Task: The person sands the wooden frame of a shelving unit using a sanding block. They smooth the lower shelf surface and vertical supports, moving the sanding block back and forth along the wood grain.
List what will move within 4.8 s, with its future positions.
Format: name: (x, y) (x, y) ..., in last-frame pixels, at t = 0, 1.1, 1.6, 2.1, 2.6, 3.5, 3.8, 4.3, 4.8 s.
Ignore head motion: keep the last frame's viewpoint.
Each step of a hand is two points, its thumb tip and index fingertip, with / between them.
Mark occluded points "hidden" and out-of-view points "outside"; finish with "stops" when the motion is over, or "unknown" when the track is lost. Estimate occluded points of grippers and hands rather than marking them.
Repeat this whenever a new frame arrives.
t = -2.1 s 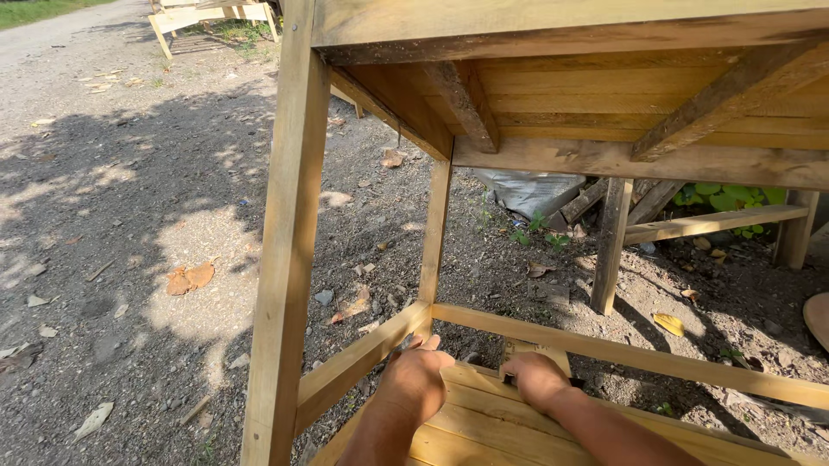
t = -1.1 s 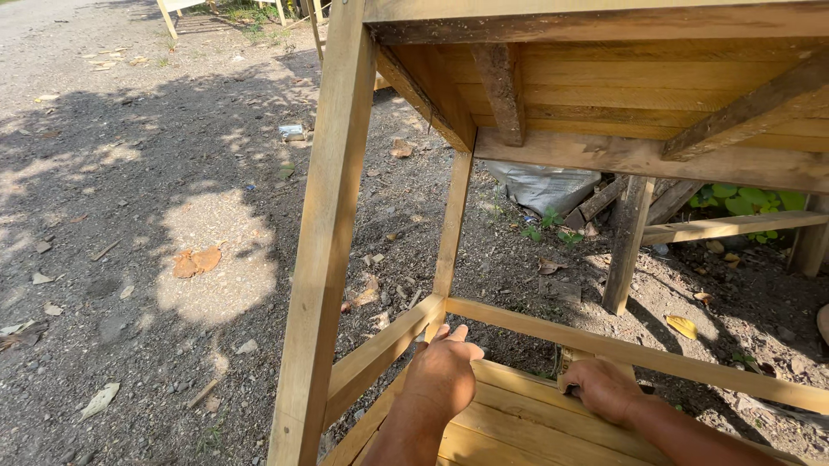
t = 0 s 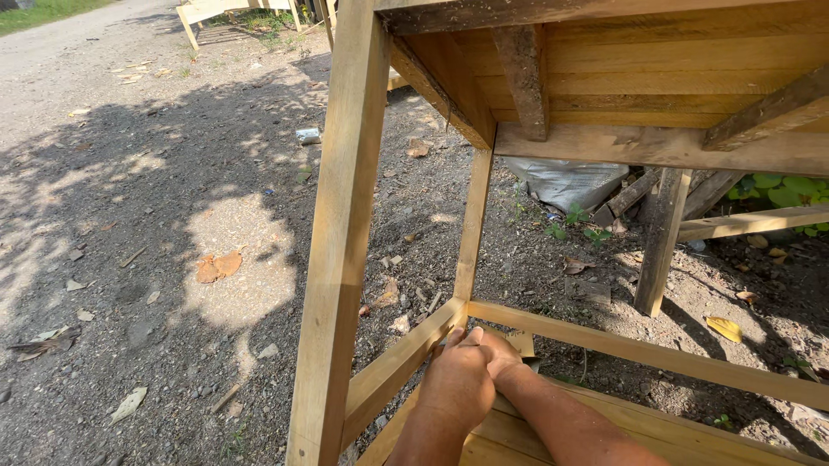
folded sandpaper sheet, tan and black: (516, 346) outside (763, 417) outside (713, 414) (806, 465) (539, 386) (550, 394) outside
left hand: (477, 371)/(487, 363) (439, 394)/(471, 376) (441, 405)/(465, 389) (457, 399)/(475, 382) (450, 399)/(470, 379) (469, 394)/(490, 381) (496, 389)/(501, 365) (500, 378)/(504, 362) (512, 383)/(516, 368)
right hand: (459, 355)/(461, 355) outside (704, 420)/(710, 423) (756, 435)/(752, 423) (685, 430)/(691, 446) outside (519, 413)/(517, 394) (516, 416)/(518, 400) outside

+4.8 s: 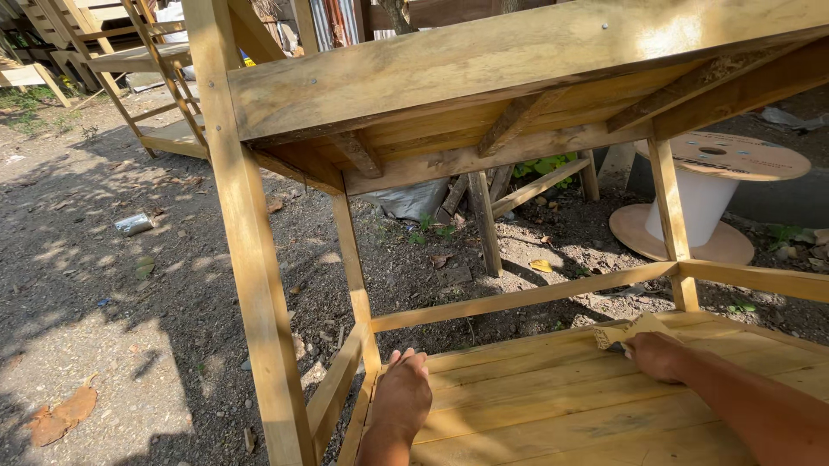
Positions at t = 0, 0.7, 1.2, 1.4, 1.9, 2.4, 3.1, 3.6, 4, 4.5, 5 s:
folded sandpaper sheet, tan and black: (635, 334) (655, 320) (428, 361) (470, 356) (439, 352) (438, 360) hidden hidden hidden hidden (443, 378)
left hand: (424, 365)/(424, 355) (415, 357)/(412, 346) (406, 356)/(405, 343) (409, 361)/(404, 351) (404, 356)/(405, 342) (406, 348)/(410, 333) (409, 352)/(414, 332) (409, 357)/(415, 334) (410, 355)/(416, 334) (409, 357)/(415, 342) (407, 339)/(406, 324)
right hand: (606, 348)/(609, 349) (628, 332)/(637, 343) (410, 400)/(414, 396) (474, 384)/(461, 384) (417, 384)/(412, 375) (423, 397)/(413, 393) (373, 400)/(367, 400) (376, 409)/(369, 407) (396, 423)/(385, 423) (406, 430)/(403, 432) (440, 413)/(422, 415)

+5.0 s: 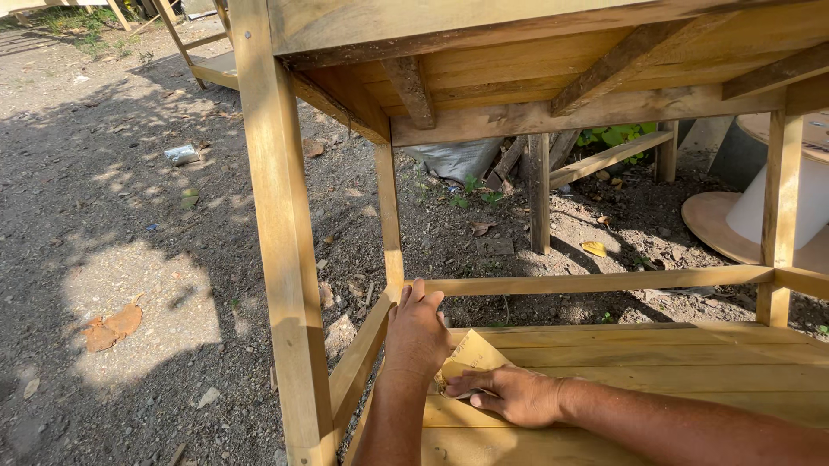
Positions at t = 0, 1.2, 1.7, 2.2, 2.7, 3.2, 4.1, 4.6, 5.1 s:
folded sandpaper sheet, tan and black: (471, 362) (478, 351) (463, 346) (460, 350) hidden hidden (466, 333) (465, 341) (464, 350)
left hand: (437, 314)/(438, 298) (445, 302)/(435, 290) (445, 302)/(435, 289) (441, 300)/(434, 289) (437, 297)/(432, 286) (437, 299)/(434, 288) (439, 297)/(436, 287) (443, 300)/(437, 289) (445, 303)/(436, 286)
right hand: (464, 398)/(443, 396) (465, 384)/(449, 378) (434, 380)/(433, 382) (427, 390)/(427, 385) (407, 395)/(401, 389) (393, 396)/(389, 396) (418, 355)/(420, 346) (387, 370)/(386, 362) (383, 355)/(383, 350)

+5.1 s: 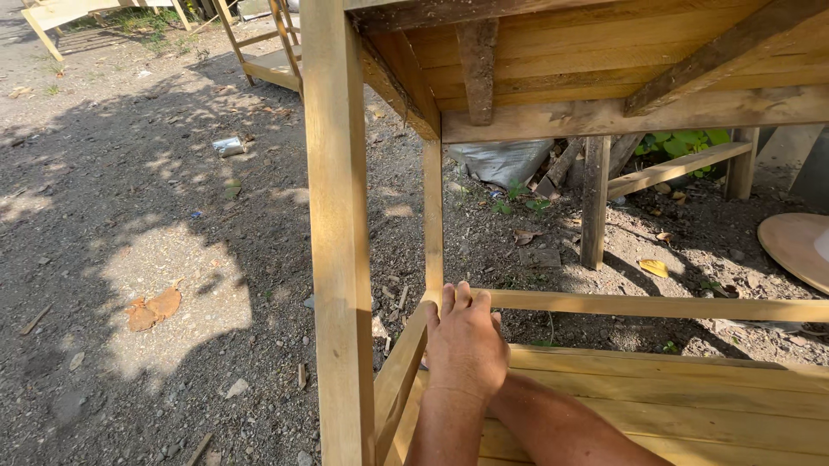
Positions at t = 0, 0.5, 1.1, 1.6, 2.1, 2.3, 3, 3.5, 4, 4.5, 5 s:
folded sandpaper sheet, tan and black: (506, 369) (505, 379) (539, 374) (589, 371) (746, 387) (662, 376) (596, 366) (666, 370) (605, 370) (517, 373) (713, 388)
left hand: (491, 316)/(481, 296) (485, 326)/(480, 315) (484, 332)/(480, 321) (489, 333)/(485, 317) (485, 333)/(485, 326) (485, 326)/(484, 317) (487, 325)/(484, 315) (484, 322)/(482, 313) (490, 329)/(484, 317) (499, 337)/(486, 326) (501, 338)/(492, 343)
right hand: (417, 365)/(416, 359) (481, 422)/(470, 416) (515, 408)/(505, 395) (548, 397)/(542, 385) (712, 402)/(697, 392) (624, 398)/(614, 389) (568, 395)/(557, 387) (638, 399)/(625, 392) (593, 399)/(577, 392) (496, 411)/(489, 405) (665, 407)/(667, 412)

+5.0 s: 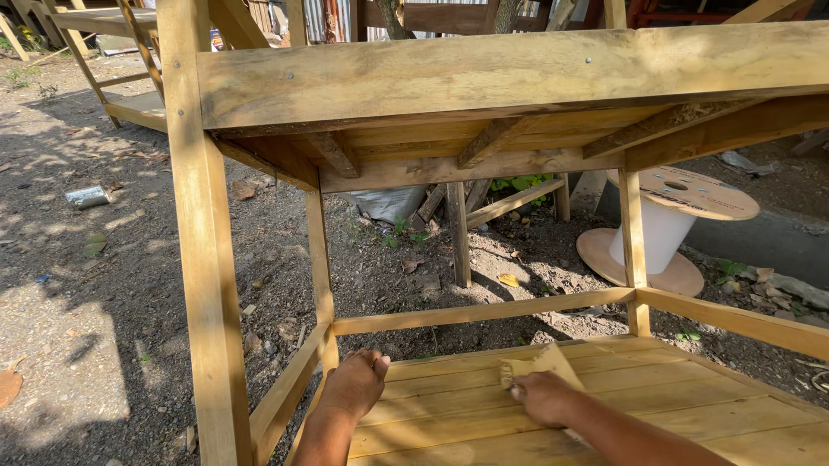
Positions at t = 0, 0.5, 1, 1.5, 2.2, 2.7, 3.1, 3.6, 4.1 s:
folded sandpaper sheet, tan and black: (540, 368) (609, 363) (567, 365) (553, 364) (602, 359) (587, 356) (666, 347) (665, 344) (588, 349)
left hand: (384, 356)/(379, 363) (381, 358)/(376, 369) (380, 364)/(372, 377) (542, 344)/(532, 333) (522, 366)/(510, 367) (523, 367)/(512, 370) stops
right hand: (511, 389)/(515, 393) (582, 377)/(582, 371) (548, 386)/(547, 377) (532, 395)/(536, 396) (589, 377)/(588, 373) (570, 377)/(570, 374) (629, 356)/(627, 356) (631, 353)/(636, 362) (571, 364)/(573, 368)

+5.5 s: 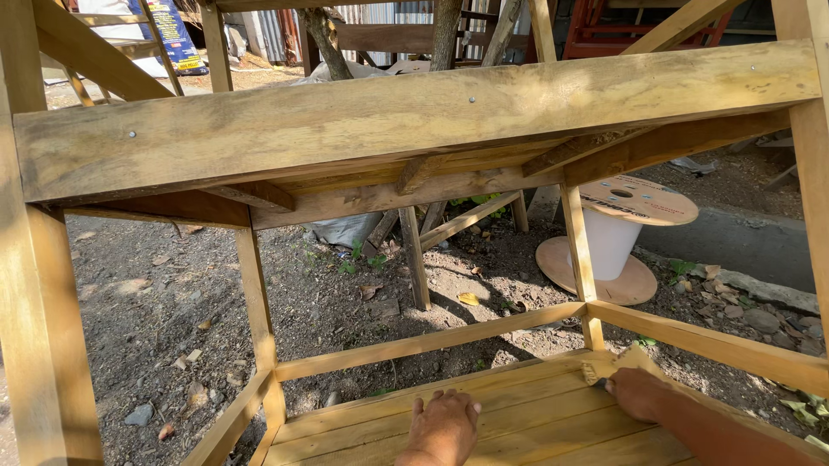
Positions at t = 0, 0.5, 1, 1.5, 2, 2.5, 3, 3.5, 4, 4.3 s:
folded sandpaper sheet, tan and black: (622, 366) (502, 405) (562, 395) (676, 390) (576, 336) (560, 346) (518, 350) (493, 388) (446, 450) (537, 422)
left hand: (475, 401)/(470, 409) (472, 400)/(468, 407) (477, 400)/(477, 412) (488, 408)/(484, 408) (498, 399)/(488, 372) (590, 449)/(557, 382) (547, 406)/(523, 356) (489, 425)/(480, 365) outside/(441, 456) (569, 437)/(550, 417)
right hand: (599, 383)/(611, 396) (503, 437)/(494, 425) (556, 425)/(552, 413) (659, 414)/(653, 407) (601, 358)/(578, 336) (564, 356)/(552, 338) (530, 352)/(513, 346) (498, 396)/(489, 387) (589, 421)/(597, 420) (587, 401)/(594, 409)

